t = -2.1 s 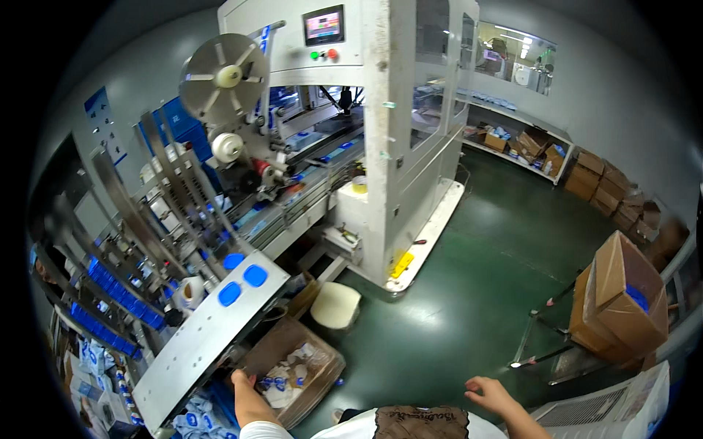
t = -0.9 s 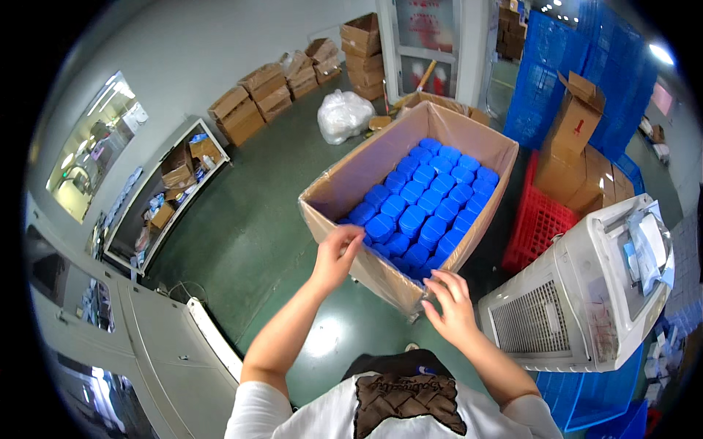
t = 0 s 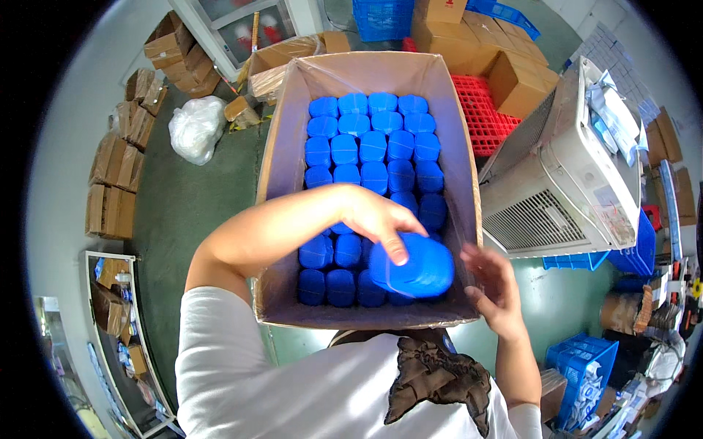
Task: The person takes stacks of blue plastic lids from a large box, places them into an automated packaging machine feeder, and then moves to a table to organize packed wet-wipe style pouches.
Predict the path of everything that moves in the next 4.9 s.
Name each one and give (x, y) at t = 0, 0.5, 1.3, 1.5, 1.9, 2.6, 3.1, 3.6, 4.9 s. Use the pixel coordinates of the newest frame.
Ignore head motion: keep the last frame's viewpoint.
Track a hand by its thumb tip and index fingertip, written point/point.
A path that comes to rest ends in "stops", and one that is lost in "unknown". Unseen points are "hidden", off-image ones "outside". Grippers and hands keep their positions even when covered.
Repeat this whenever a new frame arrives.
stack of blue plastic lids: (412, 266) (534, 277) (536, 304) (537, 310) (537, 312) (530, 302) (532, 305) (535, 307) (531, 312)
stack of blue plastic lids: hidden hidden (423, 249) (368, 289) (365, 288) (371, 289) (371, 286) (365, 280) (376, 281)
stack of blue plastic lids: hidden hidden (386, 260) (335, 282) (330, 289) (337, 290) (336, 289) (332, 290) (340, 286)
left hand: (404, 266)/(426, 262) (430, 257)/(416, 245) (419, 255)/(412, 249) (365, 291)/(372, 272) (373, 287)/(367, 265) (363, 300)/(382, 276) (361, 295)/(379, 274) (355, 289)/(373, 274) (373, 292)/(383, 267)
right hand: (465, 299)/(479, 248) (534, 300)/(522, 257) (534, 322)/(531, 289) (536, 326)/(532, 292) (533, 329)/(532, 296) (526, 319)/(526, 289) (527, 320)/(527, 296) (530, 322)/(526, 301) (527, 324)/(522, 305)

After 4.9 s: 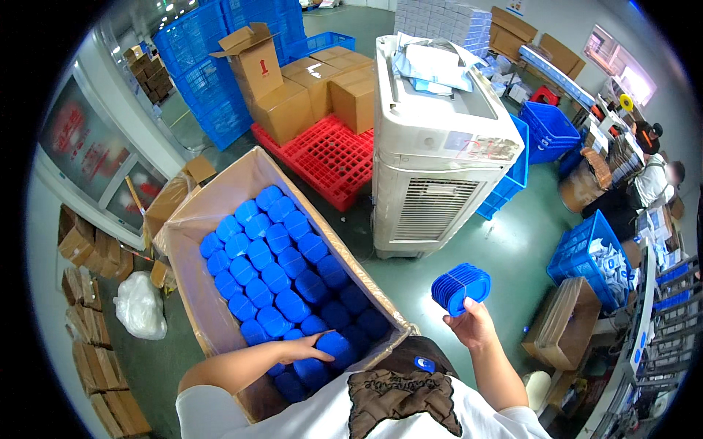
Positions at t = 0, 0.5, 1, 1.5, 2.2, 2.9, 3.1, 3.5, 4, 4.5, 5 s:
stack of blue plastic lids: (461, 289) (461, 290) (499, 282) (599, 277) (643, 265) (698, 275) hidden (690, 294) stops
stack of blue plastic lids: (334, 350) (337, 348) (284, 282) (564, 251) (632, 266) (642, 263) (647, 248) (642, 238) (646, 246) (660, 265) (648, 268)
stack of blue plastic lids: (311, 372) (282, 329) (253, 275) (536, 276) (619, 257) (632, 259) (637, 243) (633, 229) (638, 234) (641, 240) (639, 258)
left hand: (335, 361)/(335, 335) (339, 366)/(331, 335) (260, 287)/(272, 286) (559, 249)/(549, 238) (637, 254)/(632, 263) (645, 251)/(638, 262) (646, 237)/(646, 251) (640, 229)/(642, 240) (646, 238)/(646, 250) (648, 248)/(649, 257) (647, 258)/(645, 267)
right hand: (467, 299)/(457, 285) (467, 301)/(457, 287) (503, 288)/(492, 273) (596, 286)/(602, 269) (637, 269)/(642, 270) unknown

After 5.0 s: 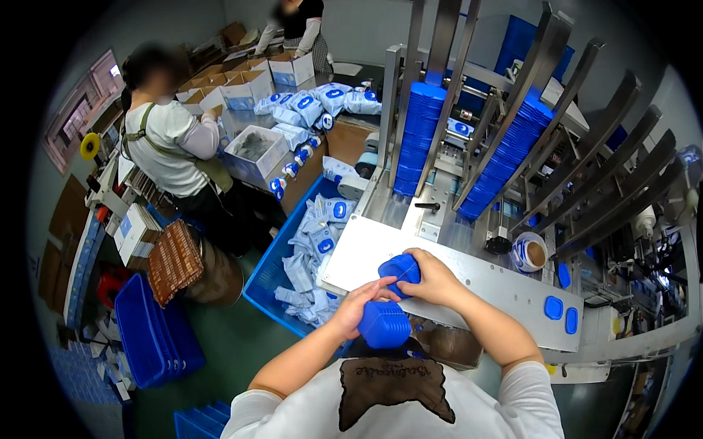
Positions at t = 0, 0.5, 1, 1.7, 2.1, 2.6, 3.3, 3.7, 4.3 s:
stack of blue plastic lids: (400, 274) (388, 224) (432, 83) (432, 83) (432, 83) (432, 83) (432, 83) hidden hidden
stack of blue plastic lids: (384, 325) (344, 323) (308, 339) (323, 325) (367, 289) (403, 263) outside (428, 63) (428, 63)
left hand: (377, 284)/(393, 280) (341, 281)/(349, 294) (294, 310)/(298, 322) (309, 300)/(318, 308) (366, 270)/(382, 274) (376, 270)/(388, 267) (305, 316)/(307, 314) (298, 336)/(299, 329) (353, 326)/(348, 327)
right hand: (402, 286)/(407, 252) (404, 227)/(377, 202) (454, 18)/(449, 8) (432, 119)/(432, 111) (373, 311)/(346, 281) (404, 273)/(401, 245) outside (439, 92)/(447, 63) (429, 345)/(432, 339)

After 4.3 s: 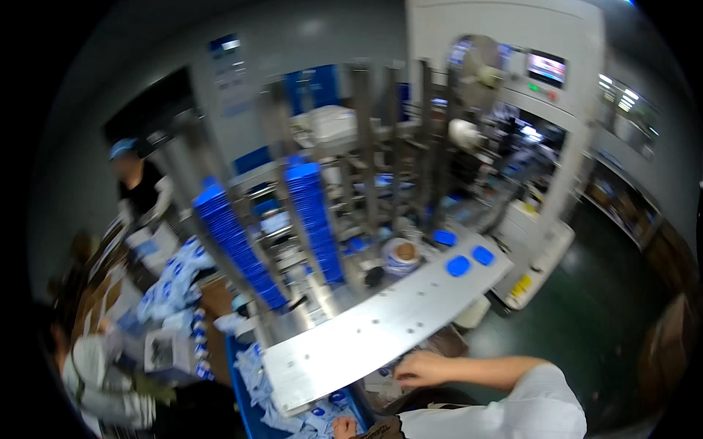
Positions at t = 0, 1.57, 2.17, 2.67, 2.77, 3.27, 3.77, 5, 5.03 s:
stack of blue plastic lids: hidden hidden hidden (646, 358) (646, 357) (650, 354) (680, 344) (665, 356) (665, 357)
stack of blue plastic lids: hidden hidden hidden (653, 343) (653, 343) (655, 340) (668, 345) (654, 375) (652, 377)
left hand: (351, 419)/(349, 423) (550, 320)/(543, 317) (679, 317)/(679, 317) (652, 361)/(649, 362) (648, 359)/(643, 365) (653, 352)/(648, 362) (669, 361)/(660, 362) (659, 381)/(651, 386) (657, 383)/(649, 389)

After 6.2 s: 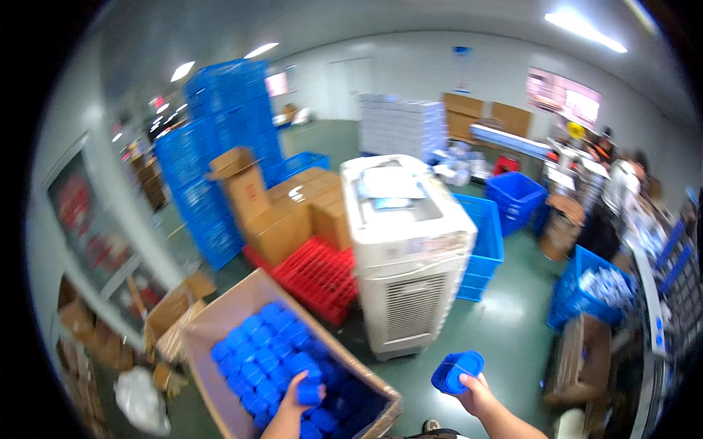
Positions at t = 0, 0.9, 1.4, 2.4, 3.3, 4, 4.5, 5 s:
stack of blue plastic lids: (457, 372) (609, 310) (649, 292) (662, 304) (670, 248) (695, 252) stops
stack of blue plastic lids: (309, 393) (579, 302) (620, 273) (635, 272) (643, 242) (632, 243) (650, 252) (658, 252)
stack of blue plastic lids: hidden (599, 294) (633, 280) (655, 279) stops
stack of blue plastic lids: (304, 368) (578, 281) (625, 268) (640, 282) (647, 266) stops
left hand: (302, 373)/(318, 378) (573, 277)/(587, 287) (625, 263)/(627, 279) (647, 274)/(640, 280) (650, 246)/(647, 246) (633, 242)/(634, 244) (654, 259)/(656, 263) (654, 252)/(654, 253)
right hand: (460, 378)/(455, 361) (608, 313)/(609, 309) (649, 296)/(649, 297) (663, 308)/(661, 314) (668, 262)/(674, 250) (692, 272)/(698, 266) (651, 256)/(652, 250) (656, 255)/(662, 258)

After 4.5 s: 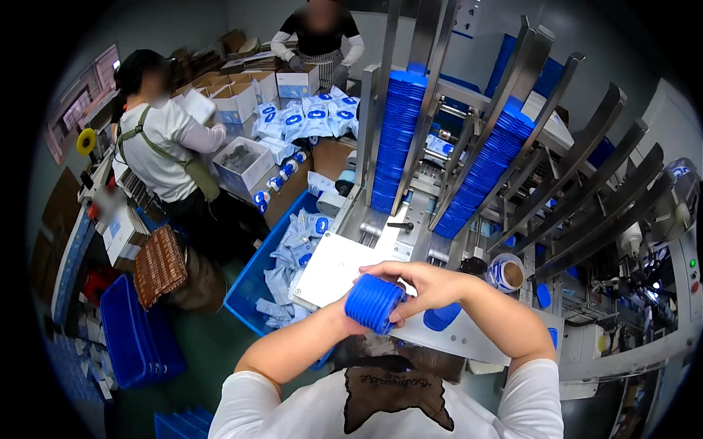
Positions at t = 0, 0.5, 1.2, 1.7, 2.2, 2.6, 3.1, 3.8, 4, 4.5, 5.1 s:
stack of blue plastic lids: (373, 303) (389, 256) (523, 84) (519, 104) (519, 104) (519, 104) (519, 104) (519, 104) (519, 104) (519, 104) hidden
stack of blue plastic lids: (442, 315) (442, 315) (442, 315) (442, 315) (437, 311) (439, 321) (450, 310) (469, 355) (466, 334) (569, 57) (523, 88)
left hand: (386, 271)/(405, 279) (376, 272)/(376, 271) (286, 339)/(286, 344) (382, 358)/(383, 352) (431, 316)/(420, 291) (420, 305)/(422, 288) (419, 320)/(427, 301) (372, 351)/(373, 344) (376, 354)/(373, 348) (347, 291)/(335, 270) (380, 295)/(361, 275)
right hand: (397, 321)/(368, 279) (390, 275)/(403, 239) (533, 89)/(532, 68) (504, 173)/(511, 149) (433, 307)/(439, 294) (433, 336)/(440, 306) (434, 318)/(452, 297) (459, 367)/(473, 336) (456, 349)/(470, 318) (561, 75)/(593, 52) (536, 111)/(533, 88)

